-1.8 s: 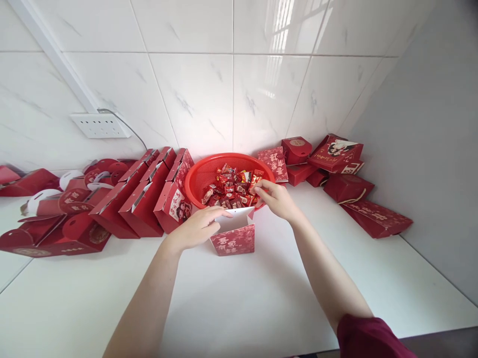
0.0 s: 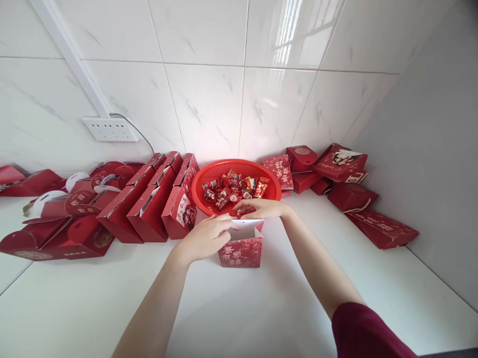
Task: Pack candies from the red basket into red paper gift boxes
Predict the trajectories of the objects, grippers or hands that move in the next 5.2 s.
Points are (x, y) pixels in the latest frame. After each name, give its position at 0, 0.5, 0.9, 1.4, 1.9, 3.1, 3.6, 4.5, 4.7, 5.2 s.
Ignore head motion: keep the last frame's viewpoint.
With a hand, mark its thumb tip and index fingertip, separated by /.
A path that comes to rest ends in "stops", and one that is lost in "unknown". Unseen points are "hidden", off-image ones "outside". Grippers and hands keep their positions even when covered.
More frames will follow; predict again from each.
right hand: (243, 219)/(233, 214) (249, 206)/(240, 201) (250, 206)/(248, 201) (252, 201)/(246, 209) (237, 197)/(238, 196) (231, 200)/(227, 190) (227, 217)/(218, 210) (238, 206)/(233, 198) (239, 203)/(234, 197) (242, 188)/(232, 194)

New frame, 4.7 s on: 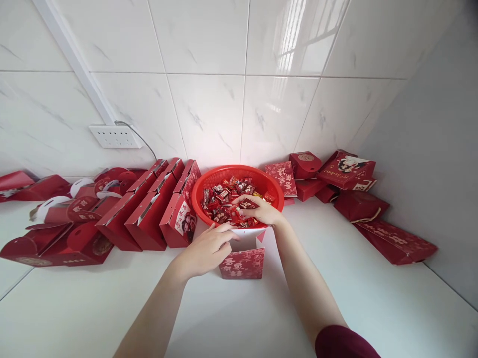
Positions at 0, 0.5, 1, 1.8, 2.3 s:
red floral gift box with gold characters: (243, 257) (243, 255) (253, 275) (246, 255) (246, 245)
dark red candy packet: hidden hidden (253, 201) (273, 245) (240, 245)
left hand: (226, 242)/(244, 240) (227, 242)/(244, 240) (248, 301)/(256, 261) (249, 273)/(253, 247) (248, 253)/(247, 243)
right hand: (240, 211)/(234, 205) (243, 196)/(233, 202) (241, 209)/(240, 198) (281, 246)/(277, 243) (261, 211)/(258, 218)

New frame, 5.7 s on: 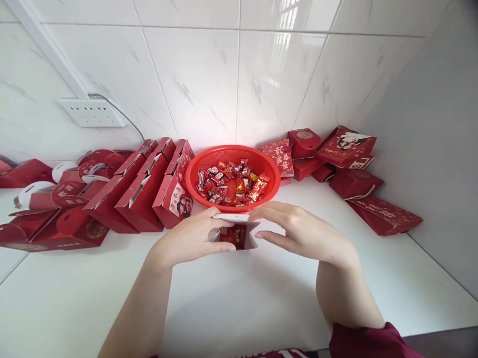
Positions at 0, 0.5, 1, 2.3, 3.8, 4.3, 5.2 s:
red floral gift box with gold characters: (238, 234) (234, 234) (236, 232) (235, 239) (101, 255) (103, 246) (98, 251)
left hand: (234, 246)/(241, 224) (223, 232)/(234, 206) (226, 222)/(230, 229) (232, 223)/(225, 236) (77, 249)/(71, 257) (77, 241)/(71, 249) (69, 240)/(67, 235)
right hand: (260, 233)/(249, 224) (253, 235)/(234, 215) unknown

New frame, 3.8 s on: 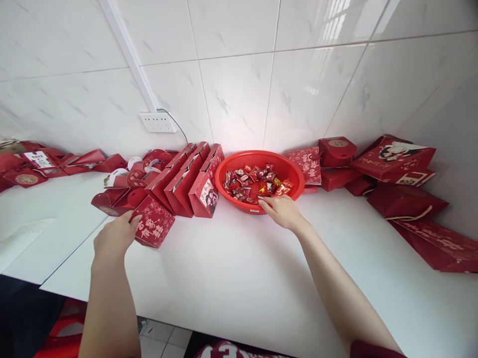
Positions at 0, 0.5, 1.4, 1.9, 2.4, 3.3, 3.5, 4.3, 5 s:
red gift box with couple picture: (393, 159) (393, 159) (393, 159) (393, 159) (393, 159) (334, 202) (290, 230) (258, 218) (256, 233)
left hand: (141, 212)/(136, 218) (141, 207)/(136, 213) (138, 205)/(136, 202) (243, 239)/(251, 235) (273, 251)/(284, 239) (269, 225)/(274, 219) (272, 220)/(270, 198) (251, 205)/(255, 205) (256, 208)/(249, 220)
right hand: (261, 200)/(265, 210) (261, 199)/(265, 209) (263, 199)/(265, 207) (431, 209)/(428, 209) unknown

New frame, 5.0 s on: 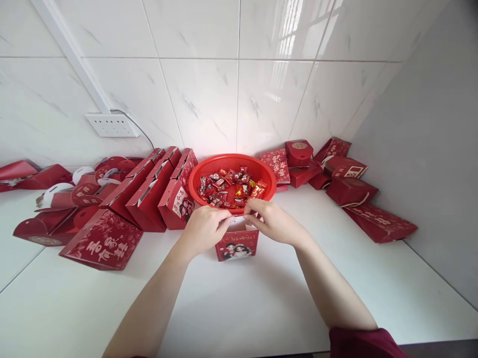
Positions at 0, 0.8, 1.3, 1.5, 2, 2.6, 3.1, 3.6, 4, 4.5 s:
orange-red patterned candy packet: hidden hidden hidden hidden hidden hidden hidden hidden (240, 182) (254, 178)
left hand: (234, 216)/(228, 229) (212, 224)/(232, 211) (234, 220)/(241, 227) (234, 218)/(237, 227) (227, 227)/(237, 225) (224, 226)/(238, 224) (223, 226)/(238, 223) (222, 227)/(238, 223) (228, 231)/(239, 223) (234, 240)/(239, 223)
right hand: (250, 216)/(248, 222) (260, 222)/(242, 219) (247, 222)/(243, 227) (244, 221)/(242, 228) (246, 202)/(251, 207) (228, 187)/(219, 180) (223, 194)/(219, 197) (243, 195)/(244, 194) (240, 183)/(235, 183) (254, 176)/(255, 167)

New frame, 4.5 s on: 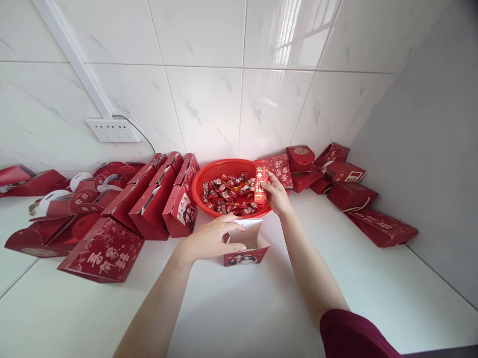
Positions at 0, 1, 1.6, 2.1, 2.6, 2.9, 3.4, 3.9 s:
left hand: (245, 249)/(248, 231) (249, 249)/(252, 229) (237, 234)/(232, 250) (229, 233)/(227, 247) (231, 230)/(220, 244) (230, 231)/(222, 245) (231, 230)/(227, 245) (231, 230)/(222, 246)
right hand: (262, 182)/(261, 173) (251, 217)/(245, 218) (264, 206)/(259, 209) (257, 198)/(258, 205) unknown

